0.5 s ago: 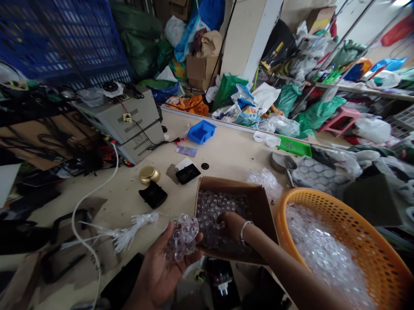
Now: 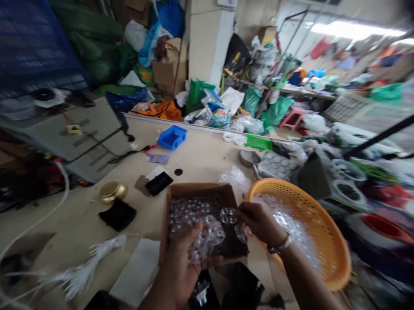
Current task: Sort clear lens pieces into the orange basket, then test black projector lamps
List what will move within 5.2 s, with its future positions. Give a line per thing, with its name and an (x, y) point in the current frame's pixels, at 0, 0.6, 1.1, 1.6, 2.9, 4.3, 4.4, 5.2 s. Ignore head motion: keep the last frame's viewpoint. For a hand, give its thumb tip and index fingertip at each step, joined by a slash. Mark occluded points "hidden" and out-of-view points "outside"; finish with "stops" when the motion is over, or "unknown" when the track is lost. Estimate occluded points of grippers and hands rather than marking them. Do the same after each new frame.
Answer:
handful of clear lens pieces: hidden hidden hidden hidden (168, 272) (165, 284) (163, 282) (180, 276)
left hand: (203, 225)/(206, 226) (260, 260)/(255, 249) (172, 266)/(176, 263) (168, 258)/(171, 257) (166, 250)/(171, 251) (164, 256)/(168, 255) (162, 255)/(166, 254) (172, 245)/(187, 239)
right hand: (236, 213)/(239, 222) (244, 215)/(240, 214) (184, 220)/(178, 224) (181, 233)/(178, 231) (187, 212)/(183, 209) (190, 210)/(184, 204) (190, 208)/(183, 206) (186, 241)/(180, 249)

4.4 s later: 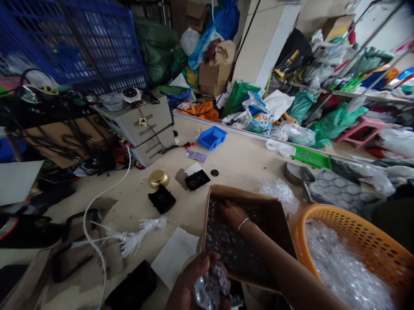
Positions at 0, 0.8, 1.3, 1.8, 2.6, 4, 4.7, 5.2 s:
handful of clear lens pieces: (211, 285) (230, 287) (225, 292) (219, 289) (235, 296) hidden hidden hidden
handful of clear lens pieces: hidden hidden hidden hidden hidden hidden (231, 235) (205, 271)
left hand: (210, 256)/(213, 256) (219, 249)/(232, 248) (211, 260)/(226, 260) (205, 259)/(225, 254) (222, 268)/(242, 277) (230, 272)/(232, 271) (219, 230)/(223, 227) (209, 248)/(209, 246)
right hand: (226, 212)/(219, 208) (240, 252)/(230, 257) (230, 225)/(220, 219) (219, 225)/(216, 219) (216, 225)/(213, 223) unknown

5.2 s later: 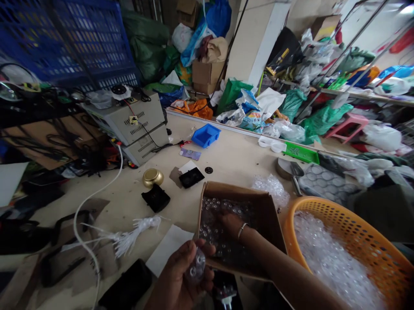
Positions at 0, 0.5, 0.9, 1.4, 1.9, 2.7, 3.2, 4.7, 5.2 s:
handful of clear lens pieces: (197, 265) (195, 269) (212, 255) (204, 269) (201, 269) (203, 266) (197, 270) hidden hidden
left hand: (200, 243)/(201, 241) (194, 243)/(199, 248) (197, 232)/(214, 234) (200, 243)/(209, 240) (196, 243)/(206, 242) (199, 237)/(209, 236) (196, 243)/(206, 237) unknown
right hand: (223, 228)/(215, 219) (210, 215)/(212, 213) (219, 237)/(223, 239) (219, 210)/(213, 206) unknown

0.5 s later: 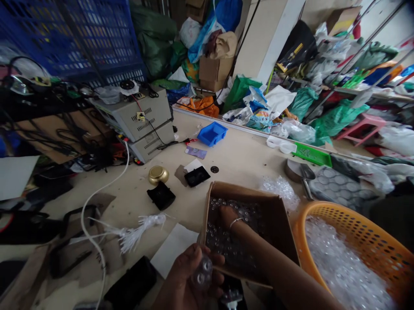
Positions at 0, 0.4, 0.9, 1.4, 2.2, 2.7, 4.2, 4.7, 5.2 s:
handful of clear lens pieces: (202, 273) (221, 260) (212, 273) (209, 274) (212, 271) (205, 274) hidden hidden hidden
left hand: (201, 246)/(206, 251) (205, 234)/(222, 237) (208, 245)/(217, 243) (204, 246)/(215, 245) (206, 239)/(217, 239) (204, 245)/(214, 239) unknown
right hand: (215, 215)/(218, 213) (228, 240)/(232, 243) (225, 211)/(219, 207) unknown

